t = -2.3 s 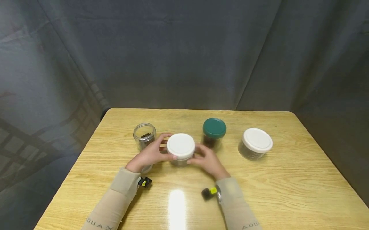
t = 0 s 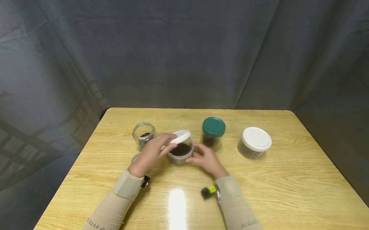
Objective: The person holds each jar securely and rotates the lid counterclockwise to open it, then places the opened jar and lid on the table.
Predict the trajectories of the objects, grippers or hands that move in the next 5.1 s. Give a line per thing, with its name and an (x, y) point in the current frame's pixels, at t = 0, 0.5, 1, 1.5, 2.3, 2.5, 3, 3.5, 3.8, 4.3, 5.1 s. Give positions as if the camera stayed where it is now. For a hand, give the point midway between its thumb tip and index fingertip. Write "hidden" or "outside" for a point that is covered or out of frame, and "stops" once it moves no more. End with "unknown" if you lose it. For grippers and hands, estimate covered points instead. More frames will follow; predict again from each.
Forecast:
clear plastic tub of coffee beans: (180, 152) (180, 149) (179, 145) (180, 138) (178, 133) stops
white plastic lid: (180, 137) (169, 130) (160, 132) (152, 141) (161, 155) (166, 159) (171, 164) (173, 165) stops
left hand: (178, 142) (168, 133) (161, 133) (153, 135) (160, 146) (164, 150) (169, 156) (168, 157) (166, 159) (165, 158) (172, 153)
right hand: (189, 154) (188, 152) (187, 149) (187, 141) (185, 138) (185, 138) (185, 138) (185, 139) (185, 140) (185, 140) (191, 144)

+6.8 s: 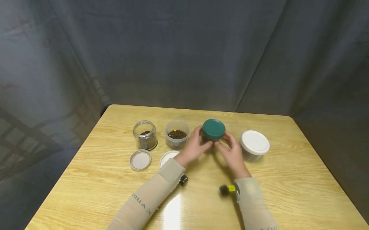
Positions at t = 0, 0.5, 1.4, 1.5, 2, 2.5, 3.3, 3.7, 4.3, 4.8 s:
green lid: (213, 129) (214, 136) (215, 143) stops
tall glass jar of coffee beans: (210, 143) (210, 150) (212, 157) stops
left hand: (210, 134) (211, 143) (211, 151) stops
right hand: (222, 137) (222, 145) (226, 146) (225, 146) (225, 145) (228, 145) (227, 145) (224, 146) stops

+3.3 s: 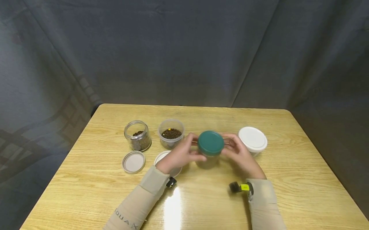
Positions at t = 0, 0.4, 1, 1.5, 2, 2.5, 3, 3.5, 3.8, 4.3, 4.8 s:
right hand: (224, 144) (220, 145) (222, 145) (220, 144) (220, 145) (221, 144) (221, 143) (218, 146) (213, 150) stops

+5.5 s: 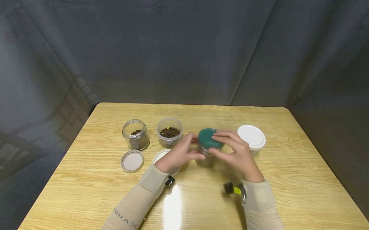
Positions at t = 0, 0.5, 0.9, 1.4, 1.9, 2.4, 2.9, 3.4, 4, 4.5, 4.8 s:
green lid: (211, 139) (221, 131) (236, 129) (223, 146) (210, 165) (202, 168) (200, 166) (200, 167) (204, 165) stops
tall glass jar of coffee beans: (208, 151) (209, 148) (209, 143) (206, 135) stops
right hand: (213, 147) (226, 137) (242, 129) (229, 142) (214, 155) (207, 158) (209, 159) (210, 159) (212, 157) (235, 142) (260, 132)

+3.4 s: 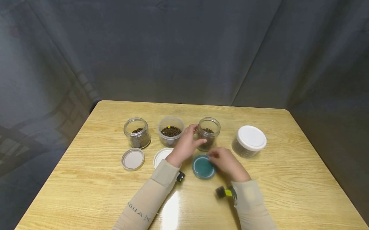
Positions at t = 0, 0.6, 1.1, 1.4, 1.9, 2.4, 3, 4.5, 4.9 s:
plastic tub with white lid: (250, 141) (250, 141) (250, 141) (250, 141) (258, 143) (256, 143) (255, 149) (250, 152) (250, 153)
left hand: (204, 132) (203, 132) (217, 135) (238, 143) (243, 141) (243, 143) (241, 148) (238, 153) (238, 153)
right hand: (210, 159) (213, 157) (237, 143) (262, 133) (274, 137) (263, 143) (258, 154) (261, 152) (262, 151)

